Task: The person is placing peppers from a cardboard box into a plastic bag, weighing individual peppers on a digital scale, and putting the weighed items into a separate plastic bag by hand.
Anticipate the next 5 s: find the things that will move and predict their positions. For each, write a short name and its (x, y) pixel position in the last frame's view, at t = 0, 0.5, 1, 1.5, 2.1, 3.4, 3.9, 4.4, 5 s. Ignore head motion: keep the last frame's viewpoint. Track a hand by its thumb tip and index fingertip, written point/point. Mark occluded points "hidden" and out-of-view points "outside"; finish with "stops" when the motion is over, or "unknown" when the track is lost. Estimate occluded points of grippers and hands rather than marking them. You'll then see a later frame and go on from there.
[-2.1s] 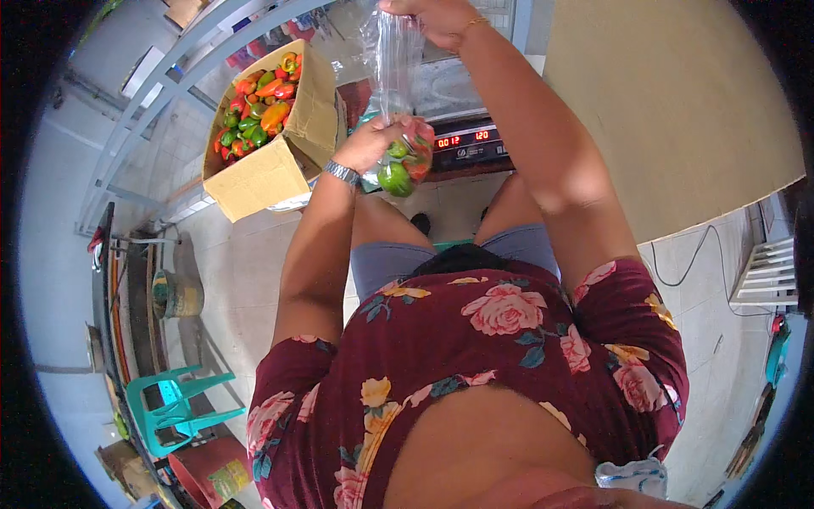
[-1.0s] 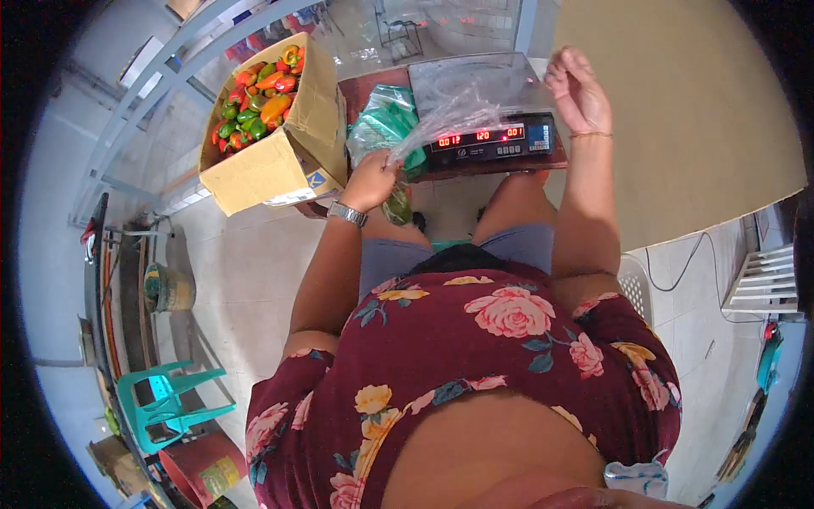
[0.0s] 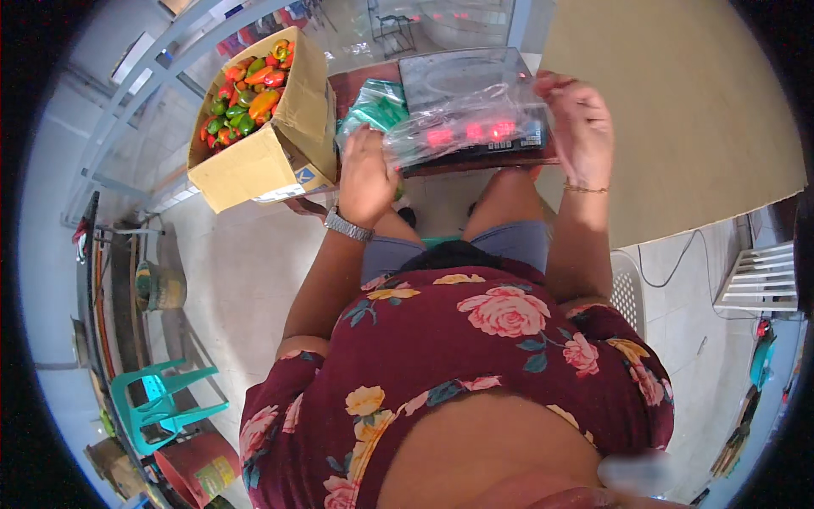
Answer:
clear plastic bag of peppers: (404, 172) (417, 156) (410, 195) (424, 207) (405, 175) (404, 195) (409, 192) (418, 177) (418, 207)
left hand: (389, 160)/(381, 134) (389, 159)/(385, 133) (379, 143)/(393, 130) (443, 171)/(453, 169) (407, 140)/(416, 142) (395, 167)/(397, 156) (394, 161)/(398, 151) (402, 153)/(413, 144) (403, 175)/(406, 165)
right hand: (559, 101)/(557, 93) (504, 144)/(493, 116) (549, 98)/(547, 79) (389, 115)/(383, 127) (430, 48)/(419, 61) (454, 165)/(459, 159) (491, 165)/(494, 154) (490, 193)/(453, 173) (466, 226)/(433, 203)

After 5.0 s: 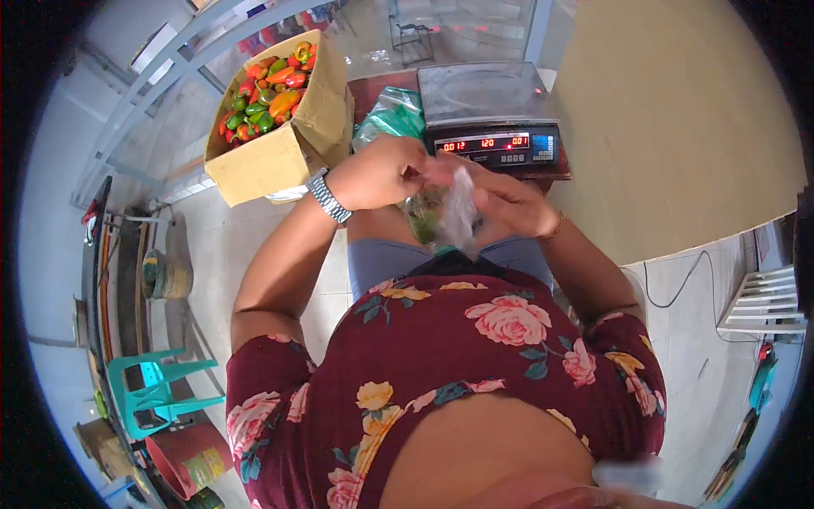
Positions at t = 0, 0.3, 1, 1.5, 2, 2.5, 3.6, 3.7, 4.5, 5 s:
clear plastic bag of peppers: (430, 213) (427, 207) (425, 208) (432, 218) (413, 202) (413, 198) (431, 120) (423, 124) (444, 120) (482, 169)
left hand: (417, 181)/(421, 171) (420, 183)/(422, 173) (417, 187)/(422, 181) (427, 197)/(429, 191) (424, 178)/(428, 171) (423, 168)/(426, 163) (447, 89)/(444, 85) (441, 92)/(439, 88) (435, 108)/(442, 105) (454, 152)/(461, 143)
right hand: (475, 232)/(445, 209) (472, 197)/(477, 168) (506, 207)/(487, 171) (504, 220)/(485, 193) (516, 205)/(503, 188) (516, 185)/(510, 167) (465, 126)/(459, 143) (467, 129)/(462, 144) (456, 164)/(455, 158) (499, 108)/(495, 114)

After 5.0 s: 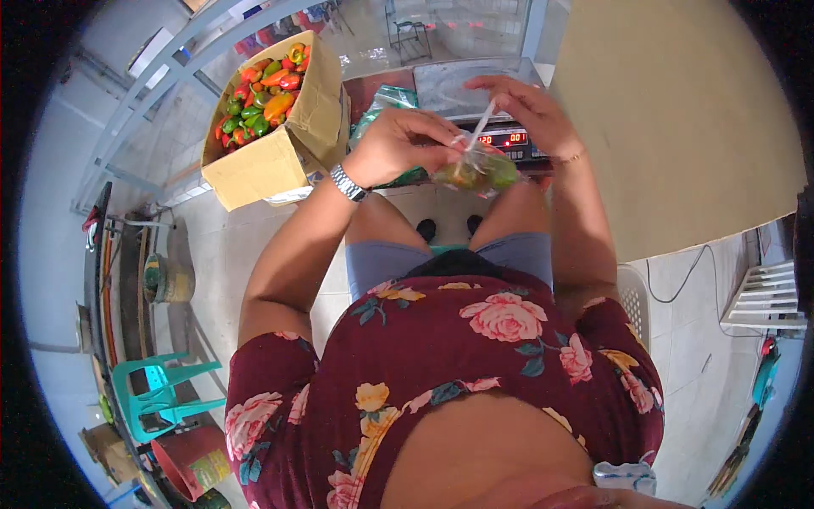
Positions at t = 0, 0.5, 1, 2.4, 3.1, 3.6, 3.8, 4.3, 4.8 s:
clear plastic bag of peppers: (476, 169) (439, 133) (464, 177) (422, 163) (450, 155) (439, 135) (436, 147) (418, 146) (439, 167)
left hand: (447, 153)/(454, 143) (427, 115)/(429, 106) (440, 150)/(445, 137) (420, 142)/(423, 138) (442, 167)/(451, 137) (430, 155)/(429, 121) (431, 160)/(436, 130) (436, 169)/(443, 140) (424, 152)/(424, 126)
right hand: (492, 105)/(488, 112) (439, 150)/(434, 171) (454, 124)/(442, 133) (424, 145)/(432, 155) (444, 124)/(456, 125) (493, 104)/(484, 113) (450, 122)/(448, 128) (445, 133)/(448, 124) (439, 150)/(436, 138)

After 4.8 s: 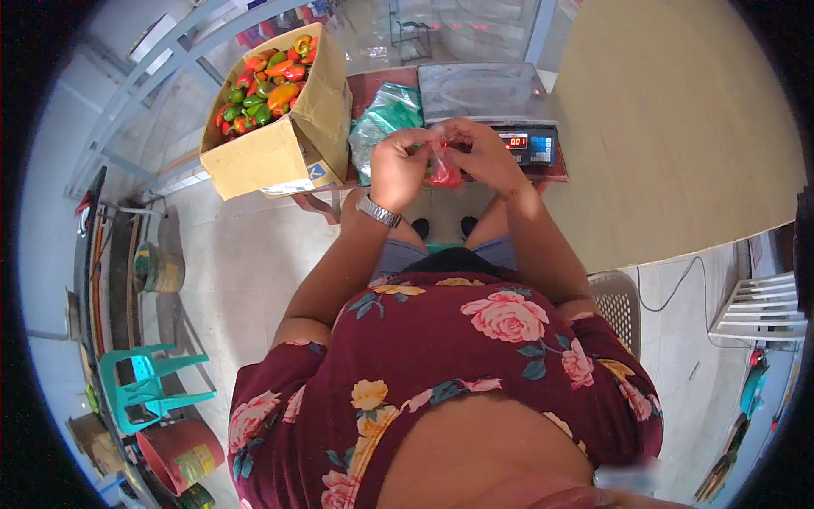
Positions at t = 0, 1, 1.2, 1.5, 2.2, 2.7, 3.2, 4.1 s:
clear plastic bag of peppers: (441, 165) (440, 186) (440, 180) (446, 179) (437, 190) (445, 182) (446, 163) (458, 170)
left hand: (427, 150)/(429, 124) (441, 156)/(447, 151) (437, 145)/(448, 143) (445, 151)/(456, 146) (434, 158)/(443, 154) (433, 145)/(445, 142) (425, 127)/(445, 124) (435, 122)/(443, 117)
right hand: (443, 149)/(440, 137) (454, 120)/(452, 116) (473, 98)/(466, 88) (447, 136)/(444, 134) (441, 147)/(439, 137) (437, 126)/(436, 135) (441, 102)/(444, 108) (438, 77)/(437, 79)

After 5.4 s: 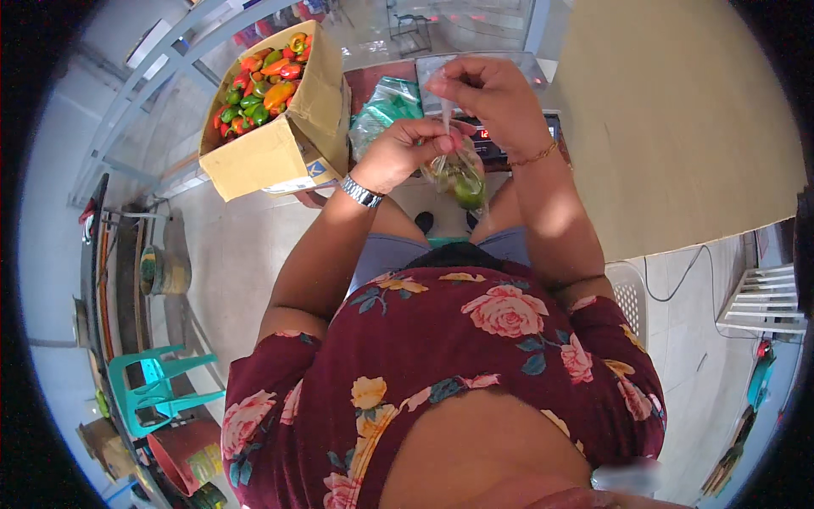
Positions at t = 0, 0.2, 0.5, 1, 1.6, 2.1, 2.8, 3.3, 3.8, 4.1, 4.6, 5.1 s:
clear plastic bag of peppers: (457, 172) (460, 166) (464, 134) (464, 143) (444, 119) (452, 134) (407, 177) (440, 175) (443, 160) (471, 166) (464, 98) (436, 116)
left hand: (451, 146)/(464, 145) (437, 121)/(455, 117) (454, 119)/(464, 120) (456, 125)/(461, 124) (399, 80)/(420, 79) (331, 94)/(347, 86) (411, 139)/(411, 135) (431, 157)/(431, 149) (439, 147)/(436, 137) (473, 128)/(471, 126) (437, 105)/(437, 108) (417, 105)/(414, 111)
right hand: (435, 87)/(438, 87) (448, 83)/(446, 84) (445, 88)/(446, 92) (454, 78)/(455, 78) (496, 103)/(466, 98) (485, 124)/(455, 116) (427, 162)/(400, 128) (449, 156)/(446, 149) (465, 143)/(459, 132) (496, 122)/(483, 123) (444, 112)/(433, 115) (433, 121)/(436, 116)

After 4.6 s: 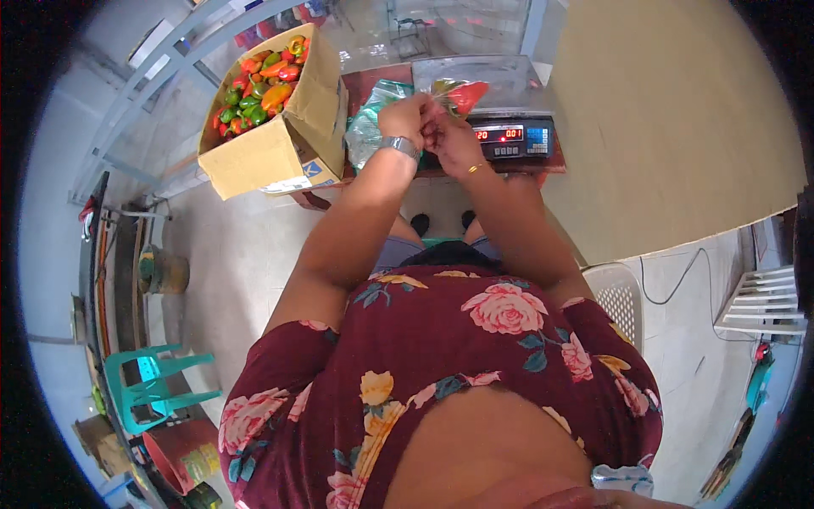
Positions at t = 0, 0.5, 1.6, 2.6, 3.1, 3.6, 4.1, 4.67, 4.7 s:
clear plastic bag of peppers: (457, 99) (429, 117) (407, 186) (473, 204) (492, 204) (489, 204) (492, 206) stops
left hand: (431, 106)/(431, 109) (412, 106)/(408, 113) (392, 155)/(396, 149) (469, 171)/(469, 165) (494, 184)/(492, 176) (489, 177)/(485, 175) (482, 194)/(494, 183) (488, 211)/(499, 185) (488, 212)/(497, 186)
right hand: (437, 114)/(427, 116) (426, 122)/(429, 117) (403, 160)/(392, 141) (478, 170)/(475, 161) (503, 182)/(504, 183) (497, 194)/(495, 177) (500, 184)/(502, 178) stops

